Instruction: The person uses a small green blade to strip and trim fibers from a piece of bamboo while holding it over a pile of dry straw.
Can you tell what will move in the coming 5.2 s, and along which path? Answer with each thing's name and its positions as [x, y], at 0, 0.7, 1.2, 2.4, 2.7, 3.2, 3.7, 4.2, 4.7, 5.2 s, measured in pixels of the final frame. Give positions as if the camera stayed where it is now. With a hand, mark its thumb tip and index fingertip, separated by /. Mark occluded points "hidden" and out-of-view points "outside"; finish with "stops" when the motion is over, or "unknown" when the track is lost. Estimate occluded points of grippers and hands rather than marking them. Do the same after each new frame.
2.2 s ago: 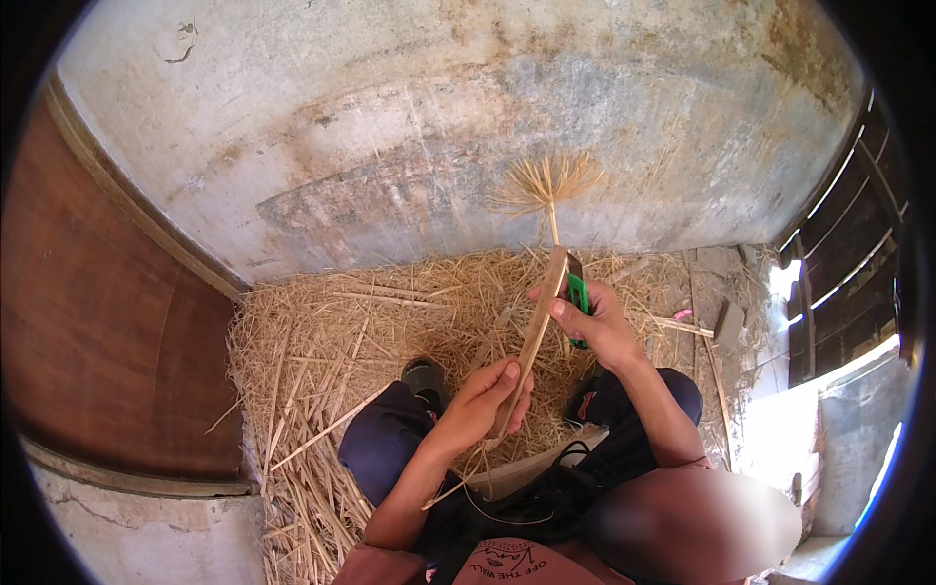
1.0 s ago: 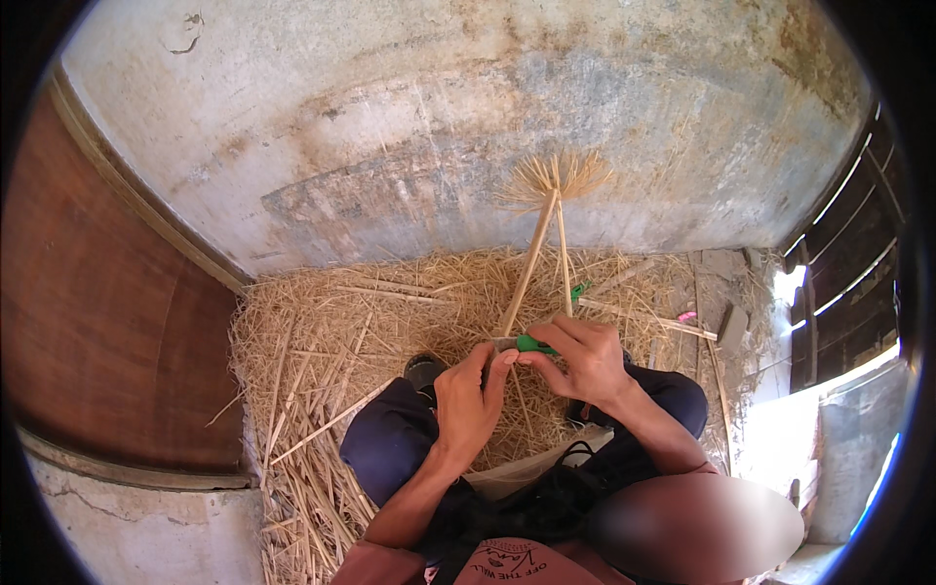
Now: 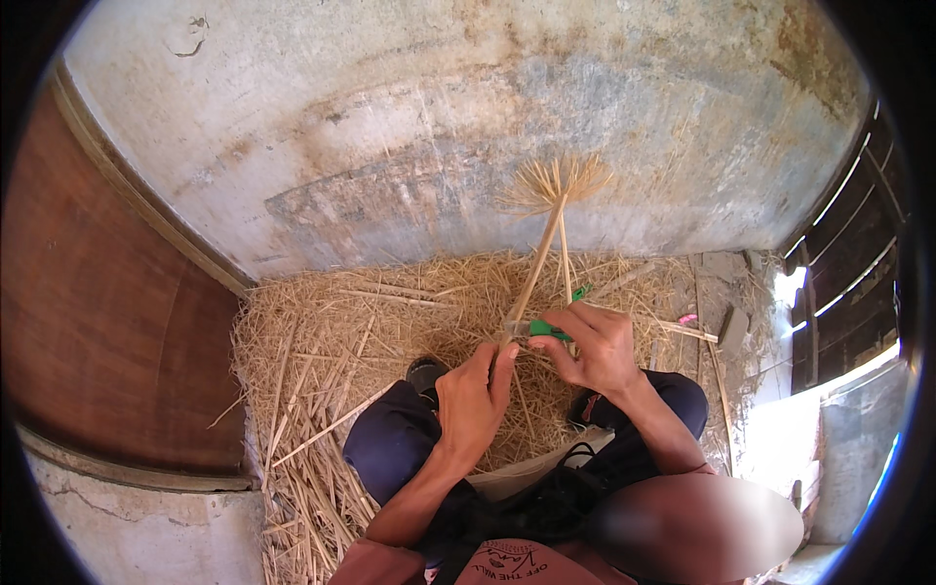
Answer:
flat bamboo strip: [518, 313] [538, 324] [534, 326] [550, 324] [537, 320] [521, 315] [519, 316] [525, 319] [525, 330] [514, 315]
green utility knife: [547, 329] [610, 270] [664, 215] [631, 278] [621, 280] [540, 338] [539, 336] [563, 310] [611, 273] [529, 345]
left hand: [511, 349]/[500, 356] [524, 363]/[514, 366] [518, 369]/[508, 371] [528, 362]/[508, 355] [525, 358]/[515, 339] [513, 353]/[506, 342] [511, 350]/[500, 337] [511, 353]/[504, 341] [511, 356]/[522, 350] [509, 352]/[507, 350]
right hand: [533, 342]/[546, 324] [593, 273]/[604, 261] [654, 210]/[656, 217] [596, 280]/[587, 263] [591, 277]/[586, 265] [528, 352]/[538, 330] [526, 350]/[537, 327] [550, 317]/[560, 297] [597, 272]/[599, 266] [520, 359]/[529, 338]

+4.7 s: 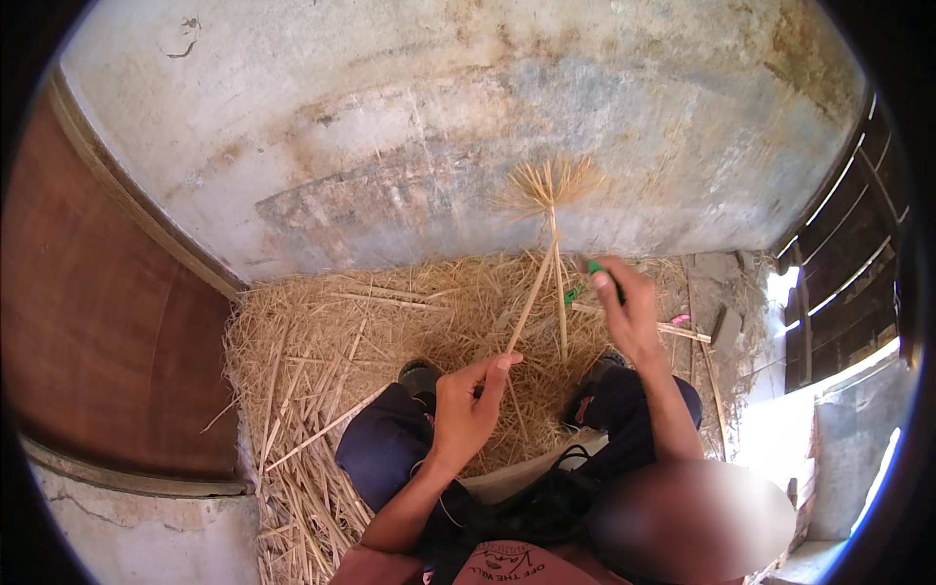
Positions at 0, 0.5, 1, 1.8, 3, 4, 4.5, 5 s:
flat bamboo strip: [518, 333] [506, 319] [508, 320] [527, 334] [535, 324] [549, 339] [511, 320] [513, 323]
green utility knife: [604, 276] [522, 349] [526, 345] [597, 273] [614, 279] [619, 293] [542, 337] [533, 343]
left hand: [504, 360]/[514, 354] [501, 356]/[500, 354] [501, 356]/[493, 344] [509, 367]/[509, 353] [518, 364]/[519, 326] [520, 365]/[539, 358] [502, 352]/[500, 332] [508, 358]/[501, 343]
right hand: [590, 276]/[591, 269] [513, 363]/[522, 342] [516, 356]/[526, 335] [582, 275]/[590, 261] [590, 269]/[575, 261] [583, 297]/[572, 292] [529, 351]/[540, 326] [524, 356]/[532, 330]

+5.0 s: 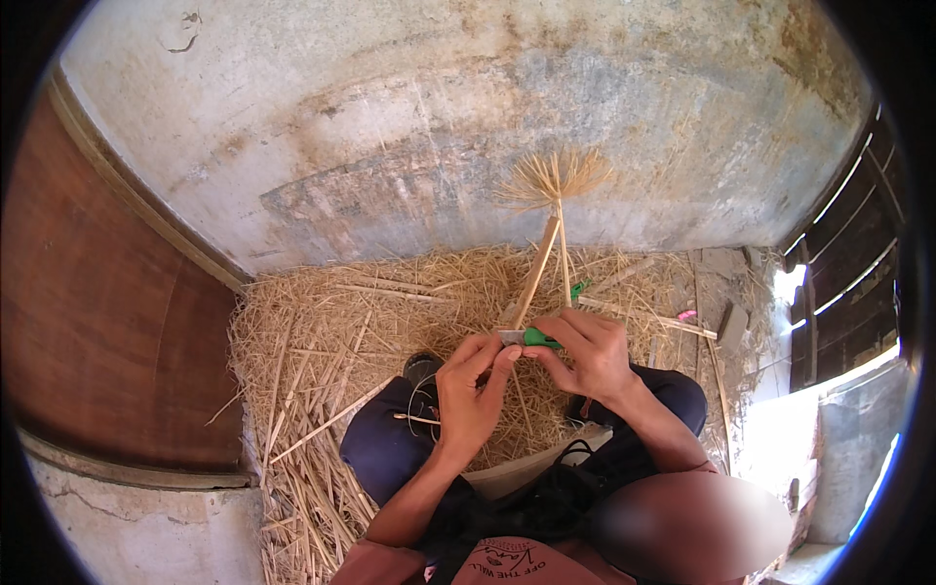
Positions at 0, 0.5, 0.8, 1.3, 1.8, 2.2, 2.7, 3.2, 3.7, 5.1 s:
flat bamboo strip: [518, 317] [521, 315] [525, 321] [533, 329] [512, 317] [515, 316] [525, 321] [532, 329] [519, 322] [520, 324]
green utility knife: [538, 338] [546, 331] [573, 303] [653, 254] [537, 339] [541, 335] [591, 292] [611, 273] [618, 277] [595, 284]
right hand: [529, 351]/[537, 325] [535, 344]/[547, 320] [562, 312]/[574, 292] [634, 251]/[642, 242] [528, 352]/[537, 328] [531, 348]/[540, 324] [574, 297]/[588, 277] [598, 277]/[609, 261] [600, 275]/[605, 260] [578, 289]/[589, 272]

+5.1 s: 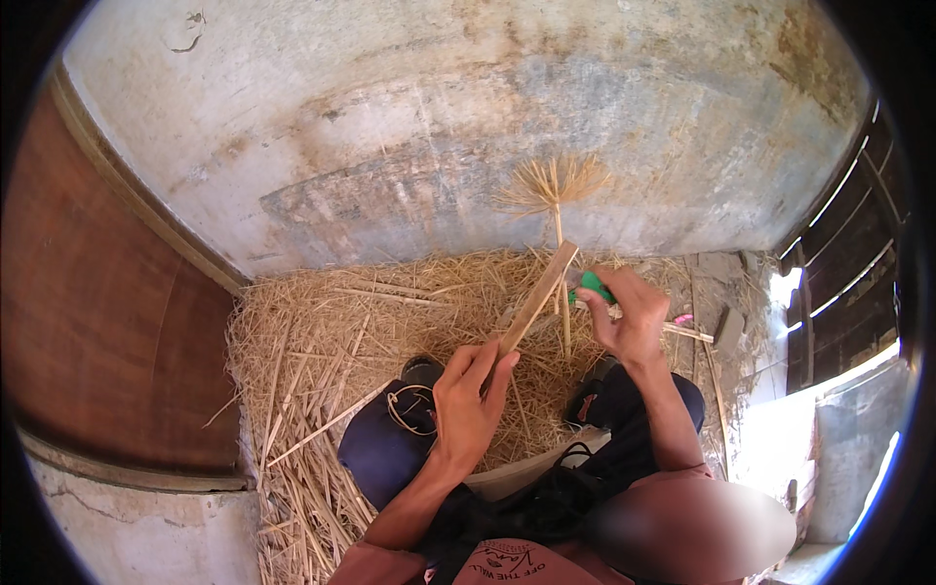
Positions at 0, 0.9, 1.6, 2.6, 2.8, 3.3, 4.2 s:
green utility knife: [594, 287] [533, 341] [542, 330] [618, 269] [675, 237] [587, 287] [529, 349]
left hand: [511, 359]/[499, 340] [503, 357]/[491, 330] [509, 354]/[492, 335] [515, 363]/[501, 345] [514, 358]/[509, 342] [508, 352]/[520, 339] [512, 358]/[503, 325]
right hand: [578, 292]/[589, 275] [529, 352]/[533, 328] [533, 341]/[543, 318] [618, 260]/[626, 248] [666, 233]/[665, 230] [575, 296]/[589, 289] [521, 362]/[528, 338]

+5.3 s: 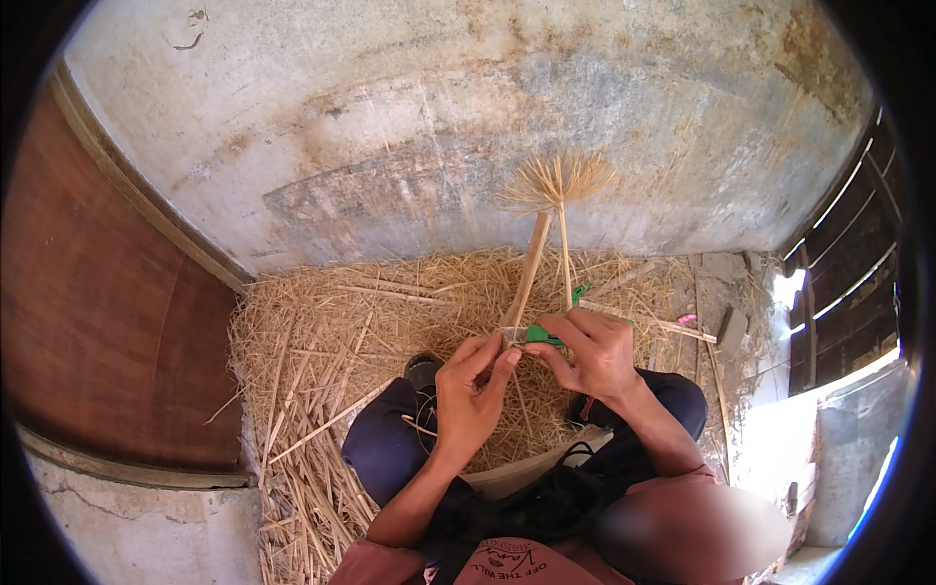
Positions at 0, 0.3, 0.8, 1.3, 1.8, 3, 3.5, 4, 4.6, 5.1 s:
flat bamboo strip: [515, 314] [545, 344] [529, 324] [513, 319] [516, 315] [541, 333] [527, 315] [558, 317] [556, 271] [548, 287]
green utility knife: [540, 335] [628, 257] [569, 312] [533, 343] [542, 333] [620, 285] [596, 278] [609, 286] [594, 285] [573, 301]
left hand: [513, 353]/[504, 332] [529, 377]/[526, 358] [519, 358]/[527, 339] [510, 355]/[504, 350] [511, 352]/[503, 333] [523, 364]/[537, 350] [521, 348]/[522, 310] [551, 348]/[564, 330] [549, 312]/[555, 297] [542, 322]/[544, 310]
right hand: [534, 348]/[543, 325] [616, 257]/[626, 247] [555, 326]/[565, 306] [526, 356]/[533, 333] [532, 344]/[543, 322] [613, 297]/[623, 255] [581, 278]/[589, 258] [576, 286]/[558, 274] [579, 297]/[588, 277] [567, 313]/[575, 292]

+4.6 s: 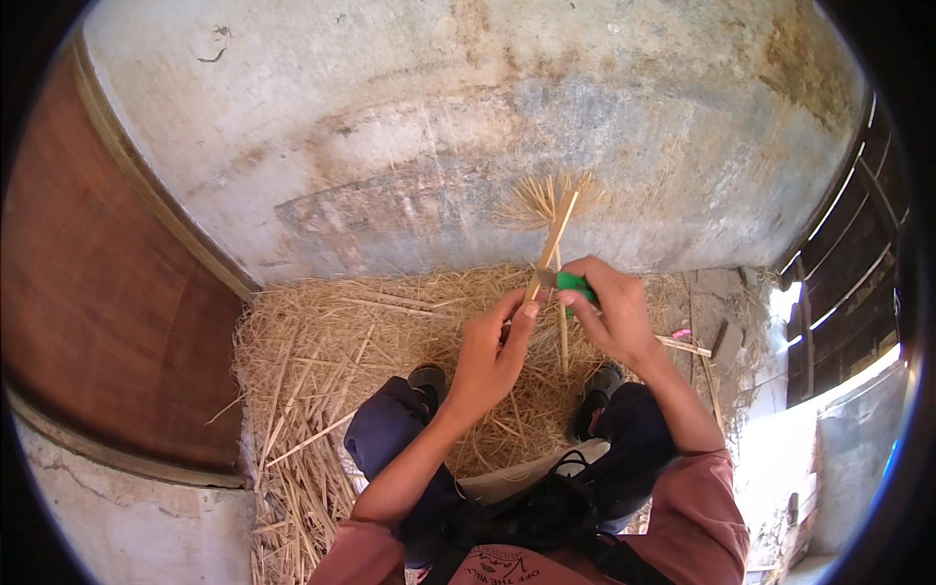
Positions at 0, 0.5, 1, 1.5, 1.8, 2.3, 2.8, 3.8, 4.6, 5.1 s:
flat bamboo strip: [538, 272] [534, 290] [524, 310] [517, 309] [515, 311] [517, 308] [543, 340] [514, 315] [545, 334] [519, 312]
green utility knife: [572, 284] [556, 302] [557, 304] [532, 330] [531, 328] [537, 321] [623, 237] [535, 328] [621, 248] [538, 328]
left hand: [532, 309]/[539, 297] [528, 321]/[531, 312] [516, 327]/[534, 324] [512, 330]/[521, 351] [512, 333]/[518, 353] [513, 330]/[515, 352] [531, 363]/[537, 344] [518, 341]/[512, 323] [533, 359]/[535, 342] [520, 344]/[522, 329]
right hand: [558, 294]/[567, 277] [551, 313]/[558, 294] [546, 312]/[555, 296] [527, 340]/[531, 318] [527, 339]/[527, 317] [532, 332]/[540, 312] [608, 239]/[617, 233] [530, 342]/[537, 320] [605, 249]/[613, 242] [531, 341]/[538, 319]

